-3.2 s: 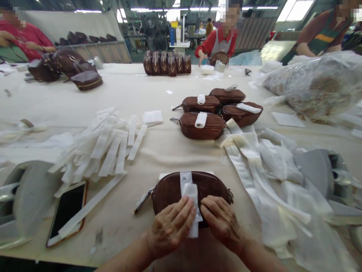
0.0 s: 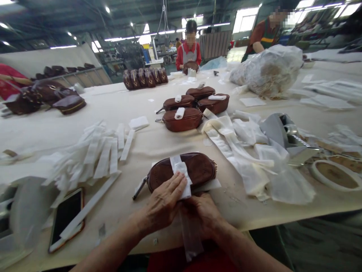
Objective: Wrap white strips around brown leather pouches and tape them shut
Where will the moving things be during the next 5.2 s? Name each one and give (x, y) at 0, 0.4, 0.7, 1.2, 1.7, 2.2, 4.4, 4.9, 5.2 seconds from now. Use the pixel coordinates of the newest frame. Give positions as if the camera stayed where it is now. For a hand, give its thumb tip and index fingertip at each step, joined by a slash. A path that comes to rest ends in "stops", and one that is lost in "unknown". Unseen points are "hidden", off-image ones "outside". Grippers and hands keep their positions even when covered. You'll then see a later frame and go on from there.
flat white paper strip: (198, 187) (154, 206) stops
right hand: (182, 197)/(184, 203) (201, 201)/(194, 193) (196, 192)/(185, 181) (197, 190)/(187, 184) (184, 156)/(177, 158) (186, 156)/(183, 162) unknown

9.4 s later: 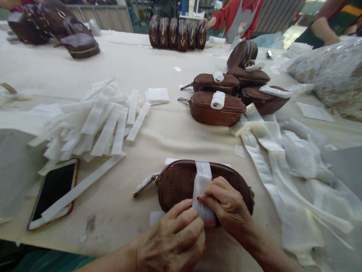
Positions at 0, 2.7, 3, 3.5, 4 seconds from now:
left hand: (199, 239)/(209, 233) (198, 222)/(214, 226) (202, 227)/(211, 218) (200, 229)/(209, 222) (202, 228)/(210, 221)

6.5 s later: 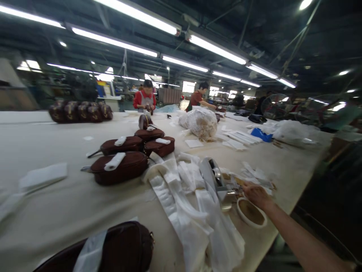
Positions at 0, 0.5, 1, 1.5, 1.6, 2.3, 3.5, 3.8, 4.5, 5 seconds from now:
small piece of clear tape: hidden (248, 153) (158, 168) (44, 235) (13, 246) outside outside outside outside outside
right hand: (246, 190)/(241, 191) (253, 151)/(252, 153) (158, 165)/(165, 166) (57, 225)/(57, 215) (22, 239)/(27, 224) outside outside outside outside outside

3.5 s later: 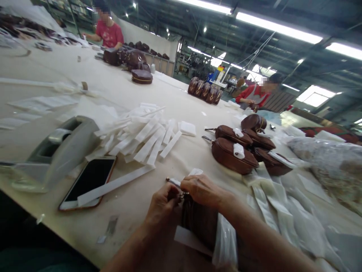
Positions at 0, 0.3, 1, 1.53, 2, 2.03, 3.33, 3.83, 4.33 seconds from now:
left hand: (179, 199)/(178, 197) (174, 189)/(170, 187) (175, 190)/(171, 182) (181, 189)/(180, 195) stops
right hand: (189, 190)/(185, 195) (186, 189)/(180, 190) (180, 190)/(178, 193) (177, 186)/(178, 190) stops

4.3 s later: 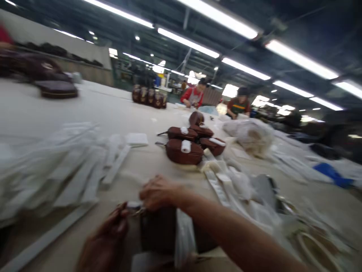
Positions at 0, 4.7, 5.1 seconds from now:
brown leather pouch: (178, 230) (273, 167) (273, 167)
brown leather pouch: (184, 152) (187, 152) (186, 165)
translucent white wrapping strip: (184, 234) hidden (271, 165)
right hand: (144, 208)/(144, 208) (191, 142)/(191, 141) (202, 165)/(201, 164)

